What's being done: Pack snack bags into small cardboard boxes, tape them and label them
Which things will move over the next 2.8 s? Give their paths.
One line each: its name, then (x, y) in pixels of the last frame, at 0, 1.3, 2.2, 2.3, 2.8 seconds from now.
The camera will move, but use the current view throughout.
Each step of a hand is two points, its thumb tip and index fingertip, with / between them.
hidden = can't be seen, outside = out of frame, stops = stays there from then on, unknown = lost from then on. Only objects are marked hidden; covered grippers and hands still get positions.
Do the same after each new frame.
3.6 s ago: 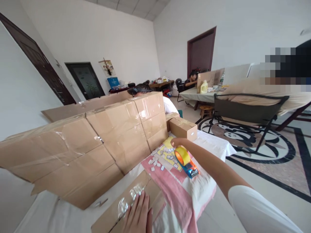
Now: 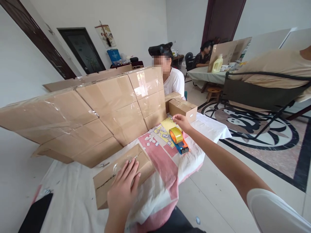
small white label: (173, 118) (147, 164) (148, 165) (148, 165) hidden
left hand: (138, 174)/(137, 162) (132, 184)/(136, 170) stops
right hand: (171, 118)/(173, 120) (148, 165)/(149, 162) (151, 171)/(145, 167) (152, 173)/(146, 168) (149, 174)/(144, 165)

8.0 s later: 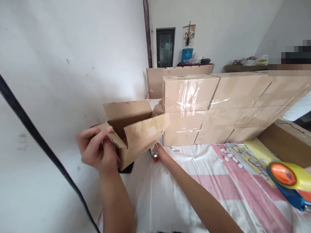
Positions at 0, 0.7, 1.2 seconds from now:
small cardboard box with tape-covered flaps: (134, 133) (200, 189) (220, 200)
green and white snack pack: (155, 153) outside outside
left hand: (105, 135)/(108, 128) (170, 183)/(171, 181) (211, 205)/(232, 190)
right hand: (152, 148)/(151, 144) outside outside

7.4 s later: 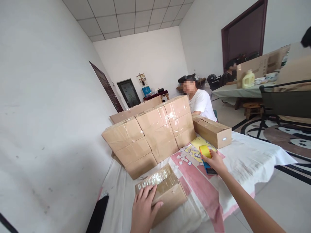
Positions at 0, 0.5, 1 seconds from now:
blue and orange tape dispenser: (207, 158) (214, 174) (222, 191)
left hand: (159, 200)/(157, 186) (158, 198)/(156, 186) (158, 189)/(159, 187)
right hand: (201, 154)/(206, 155) (210, 165)/(210, 161) (217, 179)/(217, 175)

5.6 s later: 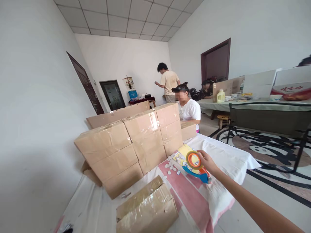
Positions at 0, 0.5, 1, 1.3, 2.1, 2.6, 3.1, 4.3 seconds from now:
blue and orange tape dispenser: (196, 166) (201, 174) (207, 172) (200, 164) (196, 165) stops
strip of clear tape: hidden (184, 167) (186, 163) (179, 168) (173, 202) (151, 195) (155, 195) (155, 195)
right hand: (198, 153)/(195, 153) (204, 153)/(196, 153) (205, 155)/(204, 154) (194, 154)/(196, 152) (180, 184)/(182, 189) (153, 186)/(154, 187) (180, 159)/(178, 156) (180, 171)/(181, 174)

